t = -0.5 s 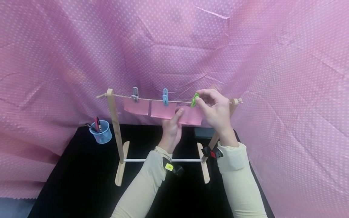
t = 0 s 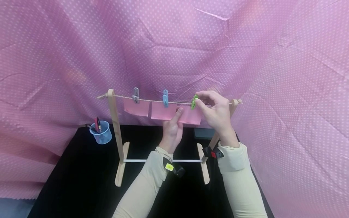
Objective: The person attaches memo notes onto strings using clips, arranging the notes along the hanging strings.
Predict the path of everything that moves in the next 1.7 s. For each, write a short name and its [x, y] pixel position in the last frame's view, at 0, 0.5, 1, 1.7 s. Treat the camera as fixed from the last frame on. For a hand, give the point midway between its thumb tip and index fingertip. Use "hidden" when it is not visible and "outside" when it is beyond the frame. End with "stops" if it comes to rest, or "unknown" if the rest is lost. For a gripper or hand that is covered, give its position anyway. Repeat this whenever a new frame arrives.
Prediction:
left hand: [176, 104] [177, 103] [178, 104] [179, 112]

